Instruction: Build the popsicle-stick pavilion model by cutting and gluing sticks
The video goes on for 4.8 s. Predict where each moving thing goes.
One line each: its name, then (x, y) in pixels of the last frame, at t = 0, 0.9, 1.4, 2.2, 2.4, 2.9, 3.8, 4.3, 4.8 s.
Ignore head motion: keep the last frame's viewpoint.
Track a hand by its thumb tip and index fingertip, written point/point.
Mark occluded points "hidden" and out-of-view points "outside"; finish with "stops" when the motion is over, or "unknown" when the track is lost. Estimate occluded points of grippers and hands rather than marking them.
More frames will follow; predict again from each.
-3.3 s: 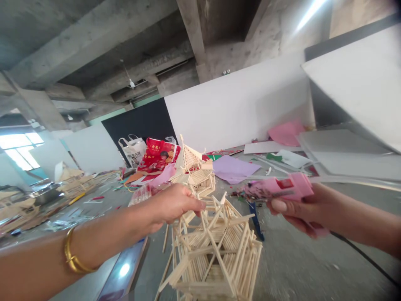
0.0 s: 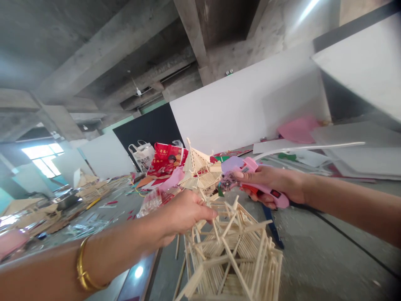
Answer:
pink hot glue gun: (254, 177) (259, 180) (261, 182) (260, 181) (260, 182) (277, 200) (317, 244) (340, 244) (356, 250)
left hand: (216, 215)/(202, 217) (217, 213)/(207, 221) (211, 210)/(200, 218) (200, 218)/(220, 217) (200, 218)/(218, 218) (200, 218)/(218, 215) (201, 215)/(219, 215) unknown
right hand: (236, 172)/(251, 192) (241, 172)/(257, 195) (246, 173)/(254, 196) (248, 174)/(258, 200) (249, 174)/(258, 200) unknown

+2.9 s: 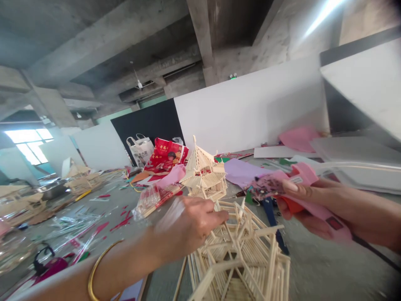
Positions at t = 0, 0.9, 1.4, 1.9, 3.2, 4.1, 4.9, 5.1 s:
pink hot glue gun: (305, 204) (353, 249) (369, 251) (364, 257) (334, 228) stops

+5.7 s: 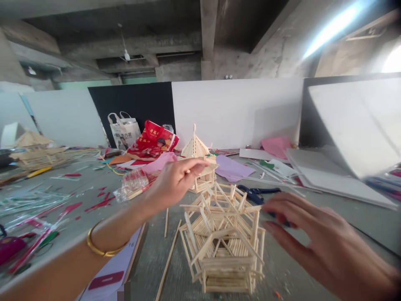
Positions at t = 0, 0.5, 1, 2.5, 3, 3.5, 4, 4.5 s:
short wooden stick piece: hidden hidden (128, 194) (74, 214) (118, 194) hidden hidden hidden
left hand: (204, 168)/(210, 166) (158, 157)/(159, 160) (153, 189)/(164, 187) (112, 200)/(125, 198) (144, 194)/(153, 193) (180, 204)/(185, 199) (186, 232)/(192, 232) (193, 181)/(202, 178)
right hand: (273, 229)/(264, 212) (297, 241)/(287, 227) (228, 185)/(224, 180) unknown

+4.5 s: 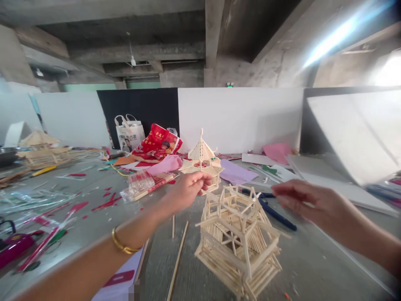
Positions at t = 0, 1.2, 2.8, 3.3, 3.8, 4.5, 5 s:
pink hot glue gun: hidden hidden hidden hidden (325, 169) (314, 167) (316, 165)
short wooden stick piece: hidden hidden hidden (176, 254) (211, 180) hidden hidden
left hand: (204, 182)/(212, 179) (218, 187)/(227, 185) unknown
right hand: (280, 199)/(275, 189) (265, 207)/(258, 204) unknown

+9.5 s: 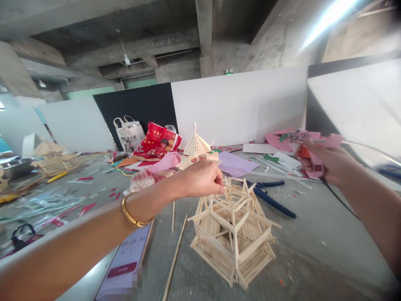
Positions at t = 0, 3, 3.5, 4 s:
pink hot glue gun: (315, 146) (340, 159) (342, 159) (344, 148)
left hand: (223, 191)/(220, 194) (252, 168)/(244, 166) (254, 167)/(245, 165) (254, 165)/(247, 163)
right hand: (307, 142)/(301, 150) (313, 176)/(288, 160) (315, 174)/(290, 162) (318, 161)/(323, 174)

